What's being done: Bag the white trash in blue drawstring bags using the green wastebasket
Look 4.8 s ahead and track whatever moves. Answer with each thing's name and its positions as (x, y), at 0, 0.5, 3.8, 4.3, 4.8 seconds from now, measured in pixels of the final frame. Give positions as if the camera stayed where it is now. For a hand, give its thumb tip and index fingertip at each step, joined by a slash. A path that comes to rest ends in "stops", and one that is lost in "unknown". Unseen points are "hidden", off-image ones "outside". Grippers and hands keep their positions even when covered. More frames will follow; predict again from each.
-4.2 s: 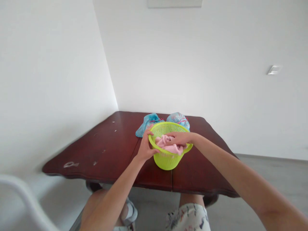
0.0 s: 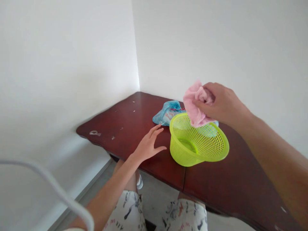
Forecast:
pink towel: (197, 105) (145, 114) (138, 131) stops
blue drawstring bag: (211, 127) (211, 127) (215, 125) (215, 124) (220, 115)
left hand: (167, 149)/(164, 130) (162, 156)/(163, 149) unknown
right hand: (195, 103)/(203, 100) (140, 114)/(140, 104) (232, 140)/(228, 140) (236, 141)/(235, 141) (244, 110)/(243, 111)

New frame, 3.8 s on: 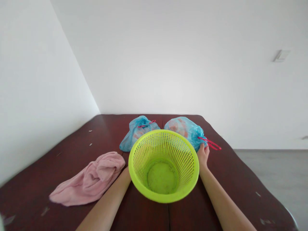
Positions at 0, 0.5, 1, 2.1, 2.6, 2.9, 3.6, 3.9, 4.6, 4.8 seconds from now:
blue drawstring bag: (184, 131) (184, 130) (183, 123) (177, 125) (174, 125) stops
right hand: (202, 142)/(199, 142) (204, 142)/(204, 142) (199, 113)/(199, 114) (166, 128)/(168, 125) (171, 122)/(173, 126) (170, 122)/(171, 124) (168, 123)/(170, 125) (172, 120)/(171, 125) (169, 125)/(171, 121) (166, 127)/(169, 123)

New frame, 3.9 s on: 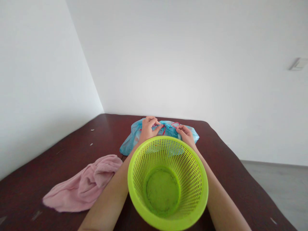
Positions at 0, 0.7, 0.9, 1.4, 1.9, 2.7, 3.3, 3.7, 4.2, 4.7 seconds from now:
left hand: (162, 125)/(159, 126) (168, 133)/(164, 133) (168, 137)/(165, 135) (166, 130)/(165, 128) (166, 130)/(167, 128) (156, 121)/(158, 122) (165, 131)/(161, 132) (161, 121)/(158, 123) (162, 123)/(158, 123) (148, 125)/(152, 118)
right hand: (177, 126)/(176, 131) (174, 132)/(176, 127) (171, 133)/(173, 129) (176, 129)/(177, 130) (174, 130)/(174, 131) (183, 126)/(184, 128) (184, 126)/(190, 121) (211, 131)/(220, 121) (183, 127)/(178, 135) unknown

